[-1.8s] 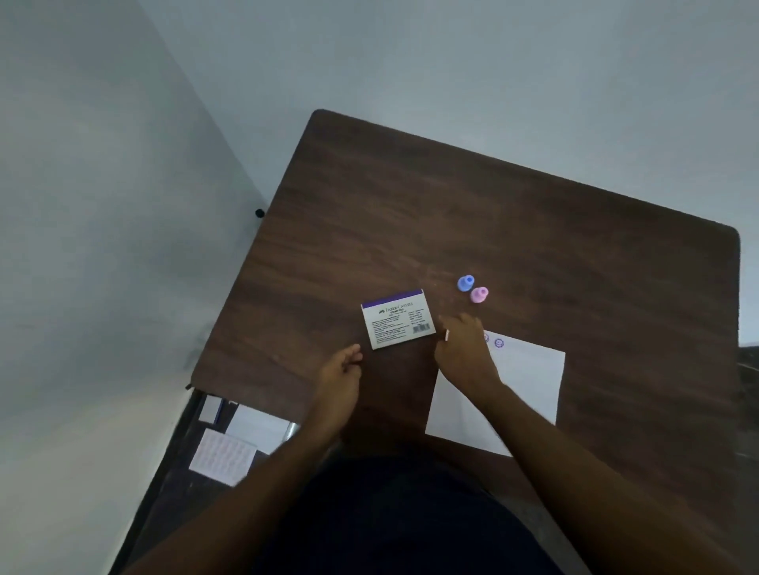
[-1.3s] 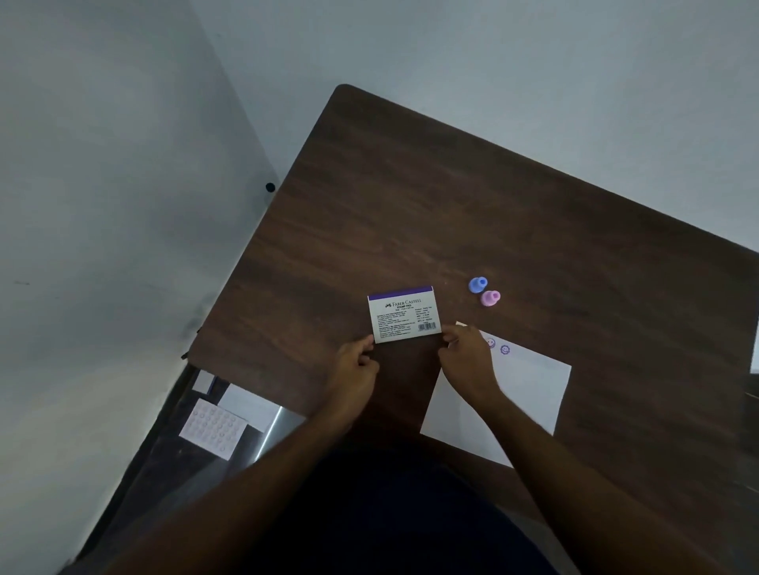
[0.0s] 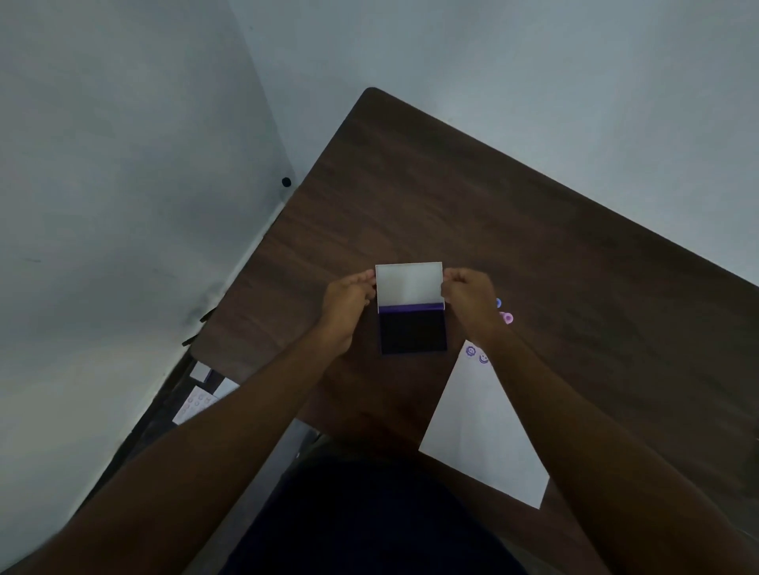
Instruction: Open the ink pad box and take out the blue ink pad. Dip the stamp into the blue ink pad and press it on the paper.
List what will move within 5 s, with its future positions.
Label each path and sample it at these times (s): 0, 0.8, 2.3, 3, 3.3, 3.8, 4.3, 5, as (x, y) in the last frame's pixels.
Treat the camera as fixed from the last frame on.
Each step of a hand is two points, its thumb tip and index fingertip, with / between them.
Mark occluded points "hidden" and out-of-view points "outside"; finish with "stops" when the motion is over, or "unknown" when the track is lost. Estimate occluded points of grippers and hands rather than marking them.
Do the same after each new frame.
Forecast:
small blue stamp: (498, 302) (485, 305) (444, 331) (434, 330) (427, 329) (406, 332) (403, 328) (419, 320)
round blue stamp cap: hidden hidden (434, 330) (422, 328) (406, 327) (380, 336) (346, 319) (346, 326)
left hand: (371, 296)/(375, 275) (373, 296)/(383, 284) (431, 339)/(431, 316) (420, 337)/(422, 316) (408, 338)/(413, 315) (377, 345)/(385, 319) (348, 329)/(348, 310) (395, 317)/(391, 294)
right hand: (448, 286)/(440, 286) (487, 292)/(498, 288) (443, 338)/(442, 323) (435, 337)/(432, 320) (432, 335)/(423, 318) (417, 338)/(395, 325) (409, 335)/(390, 319) (418, 325)/(401, 306)

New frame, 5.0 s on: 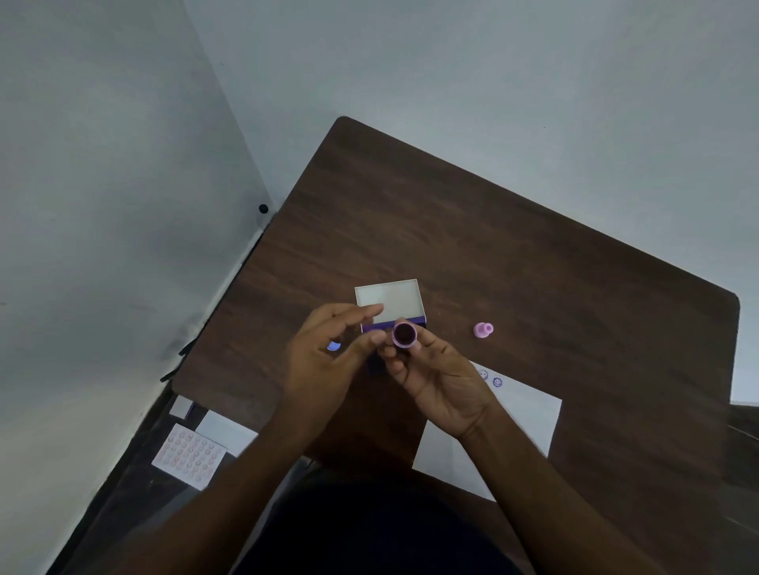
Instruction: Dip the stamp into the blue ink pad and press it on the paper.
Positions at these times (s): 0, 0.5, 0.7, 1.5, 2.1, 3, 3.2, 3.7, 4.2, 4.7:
small blue stamp: (404, 336) (412, 333) (414, 332) (395, 345) hidden hidden hidden (390, 344) (470, 342) (524, 364)
left hand: (381, 334)/(375, 312) (416, 345)/(399, 301) (418, 342)/(394, 312) (390, 373)/(372, 328) (390, 370)/(377, 323) (388, 371)/(375, 324) (387, 369)/(376, 323) (387, 373)/(379, 326) (473, 379)/(468, 321) (538, 383)/(538, 341)
right hand: (404, 340)/(386, 323) (411, 338)/(386, 317) (411, 336)/(384, 319) (398, 359)/(393, 338) (383, 369)/(385, 339) (385, 361)/(386, 336) (384, 366)/(385, 337) (392, 359)/(392, 339) (473, 349)/(448, 332) (517, 363)/(486, 340)

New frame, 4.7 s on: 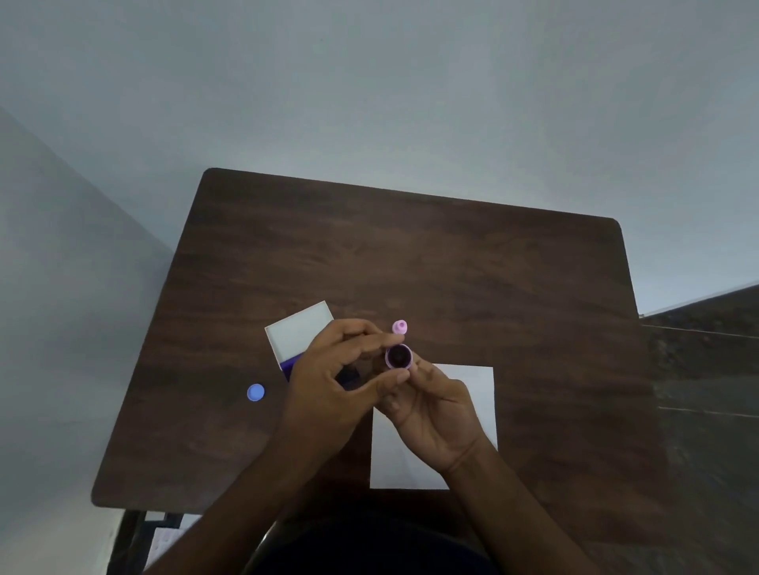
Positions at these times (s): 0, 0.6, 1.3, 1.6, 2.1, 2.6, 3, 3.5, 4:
small blue stamp: (398, 357) (445, 354) (455, 378) (449, 378) (444, 373) (443, 374) (441, 375) (438, 369) (438, 367)
left hand: (404, 374)/(395, 333) (446, 366)/(438, 329) (448, 397)/(429, 351) (441, 390)/(429, 352) (436, 393)/(423, 365) (435, 392)/(419, 364) (432, 397)/(417, 367) (429, 398)/(416, 366) (428, 401)/(422, 365)
right hand: (396, 358)/(372, 344) (437, 352)/(413, 337) (447, 379)/(458, 381) (441, 375)/(451, 379) (436, 375)/(446, 373) (433, 376)/(444, 374) (432, 374)/(441, 374) (433, 369)/(439, 371) (428, 363)/(438, 365)

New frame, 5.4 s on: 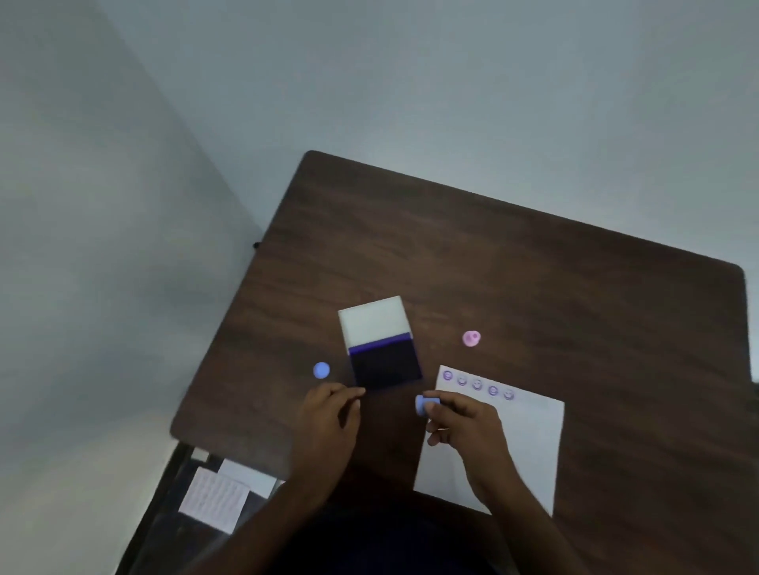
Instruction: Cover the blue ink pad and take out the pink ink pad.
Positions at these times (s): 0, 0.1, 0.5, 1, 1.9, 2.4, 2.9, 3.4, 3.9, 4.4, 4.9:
small blue stamp: (426, 404) (411, 403) (376, 389) (370, 384) (356, 386) (348, 387) (350, 384) (421, 354) (450, 330) stops
round blue stamp cap: (321, 370) (321, 370) (317, 370) (320, 368) (343, 391) (341, 390) (343, 386) (413, 356) hidden hidden hidden
left hand: (355, 405)/(357, 393) (340, 402)/(342, 392) (314, 379)/(306, 364) (321, 374)/(310, 360) (342, 399)/(332, 373) (335, 402)/(331, 380) (337, 397)/(334, 378) (394, 372)/(382, 339) (441, 353)/(435, 332) (438, 356)/(435, 330) (439, 357)/(438, 340)
right hand: (426, 402)/(422, 398) (412, 402)/(409, 397) (378, 391)/(375, 384) (371, 383)/(368, 380) (360, 386)/(358, 382) (349, 392)/(349, 381) (353, 388)/(351, 377) (415, 356)/(425, 357) (443, 330)/(451, 328) (449, 329)/(461, 318) (467, 334)/(471, 338)

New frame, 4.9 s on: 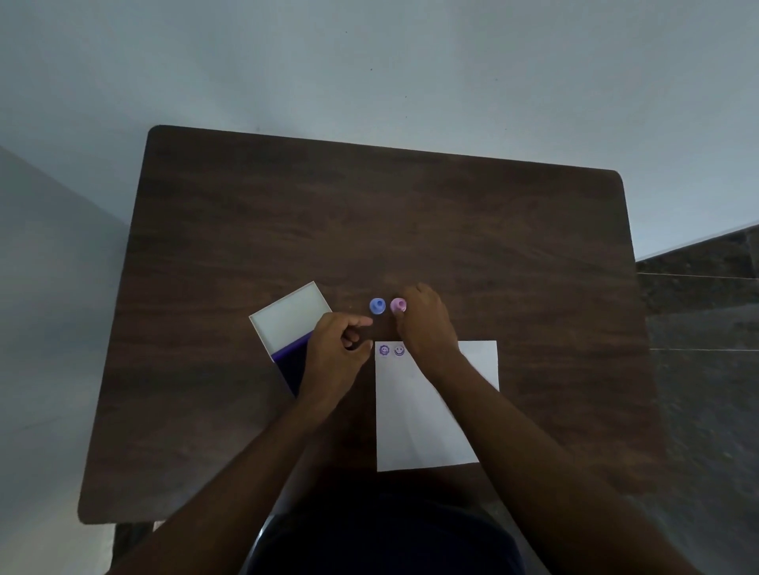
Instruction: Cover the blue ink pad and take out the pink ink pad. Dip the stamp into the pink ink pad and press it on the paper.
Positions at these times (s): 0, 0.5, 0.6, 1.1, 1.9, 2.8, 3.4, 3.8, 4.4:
small pink stamp: (398, 306) (391, 316) (391, 319) (396, 324) (335, 351) (281, 383) (295, 379) (333, 375) (345, 380)
round pink stamp cap: hidden (382, 318) (380, 320) (384, 325) (306, 363) (244, 402) (239, 409) stops
left hand: (371, 340)/(366, 322) (378, 327)/(377, 306) (383, 331)/(383, 308) (385, 333)/(380, 319) (314, 375)/(304, 352) (254, 404)/(237, 395) (305, 408)/(287, 382) (344, 397)/(312, 357) (358, 396)/(323, 357)
right hand: (395, 306)/(400, 308) (386, 312)/(392, 318) (385, 316)/(386, 321) (396, 323)/(389, 324) (339, 348)/(332, 347) (292, 378)/(282, 379) (313, 376)/(294, 378) (336, 384)/(310, 362) (346, 382)/(315, 364)

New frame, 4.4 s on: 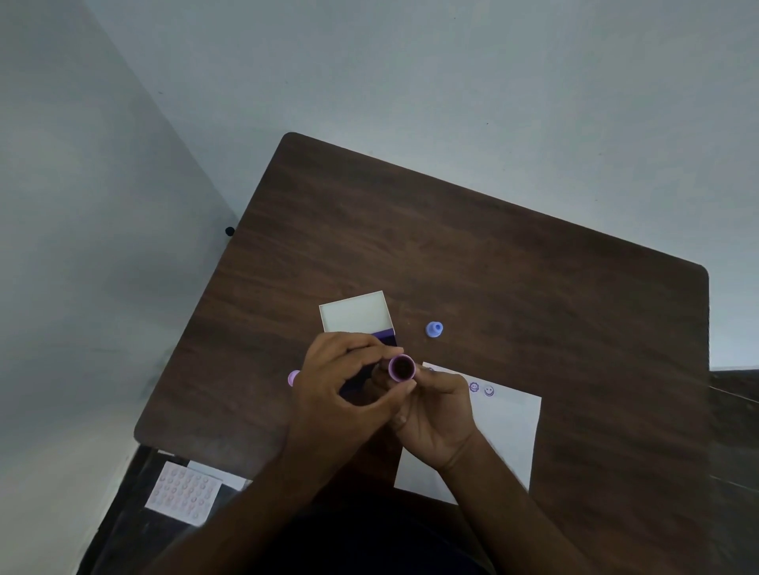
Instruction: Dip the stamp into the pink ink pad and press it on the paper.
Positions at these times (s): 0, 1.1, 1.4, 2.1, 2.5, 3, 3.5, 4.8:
small pink stamp: (401, 368) (367, 365) (362, 362) (359, 360) (357, 358) (374, 361) (395, 364) (526, 402)
left hand: (408, 385)/(384, 344) (359, 374)/(362, 352) (356, 379)/(343, 343) (348, 386)/(328, 342) (346, 387)/(326, 341) (345, 384)/(329, 339) (372, 397)/(349, 341) (484, 412)/(474, 369)
right hand: (400, 370)/(372, 351) (362, 367)/(369, 365) (358, 367)/(364, 357) (351, 373)/(362, 347) (349, 373)/(359, 346) (345, 378)/(360, 344) (400, 366)/(385, 362) (524, 397)/(520, 401)

